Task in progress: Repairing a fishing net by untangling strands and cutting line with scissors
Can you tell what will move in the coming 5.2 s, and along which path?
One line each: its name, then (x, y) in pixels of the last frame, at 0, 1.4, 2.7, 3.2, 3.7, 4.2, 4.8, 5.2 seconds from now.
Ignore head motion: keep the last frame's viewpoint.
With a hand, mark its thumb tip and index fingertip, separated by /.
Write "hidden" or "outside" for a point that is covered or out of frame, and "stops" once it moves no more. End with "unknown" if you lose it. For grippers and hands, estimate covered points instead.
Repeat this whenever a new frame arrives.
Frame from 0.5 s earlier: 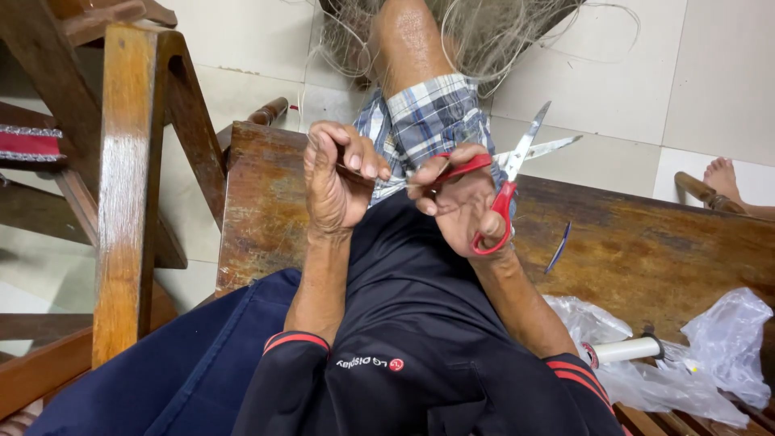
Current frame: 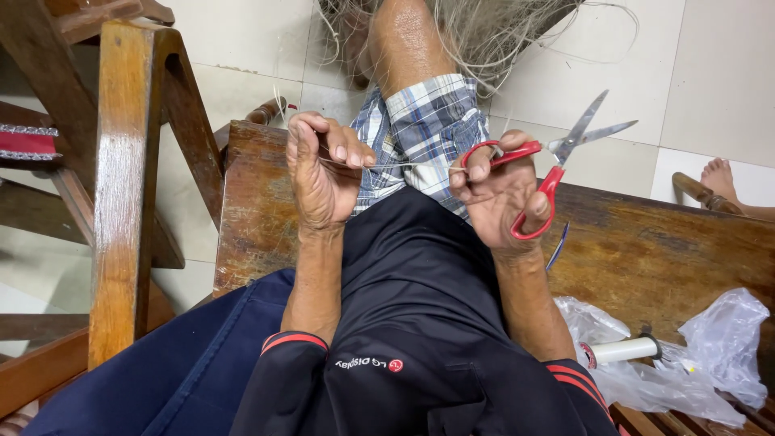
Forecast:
red-handled scissors: (551, 163) (552, 163) (538, 156) (528, 184) (514, 202) (564, 206) (685, 219) (686, 165)
strand of fishing net line: (394, 165) (395, 169) (400, 168) (392, 174) (412, 181) (432, 187) (442, 139) (401, 125)
left hand: (300, 126)/(324, 127) (332, 128)/(334, 119) (357, 133)/(368, 129) (363, 134)/(379, 131) (378, 143)/(395, 142) (416, 147)/(426, 146) (342, 49)/(397, 63) (288, 81)/(326, 64)
right hand: (544, 201)/(509, 142) (539, 200)/(507, 147) (510, 187)/(498, 137) (499, 218)/(490, 163) (462, 226)/(486, 169) (516, 227)/(529, 179) (629, 232)/(641, 184) (654, 174)/(644, 138)

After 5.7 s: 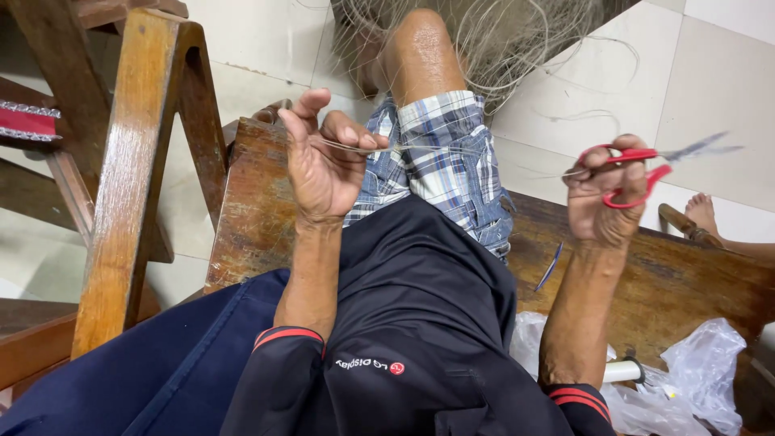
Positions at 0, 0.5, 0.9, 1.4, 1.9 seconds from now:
red-handled scissors: (656, 162) (589, 173) (457, 216) (434, 202) (434, 190)
strand of fishing net line: (394, 148) (372, 159) (388, 175) (406, 186) (408, 186)
left hand: (285, 117)/(327, 94) (274, 126)/(314, 93) (299, 132)/(335, 104) (318, 138)/(353, 112) (324, 138)/(359, 111)
right hand: (634, 166)/(622, 144) (543, 170)/(555, 151) (413, 236)/(432, 193) (399, 209)/(419, 173) (402, 191)/(427, 158)

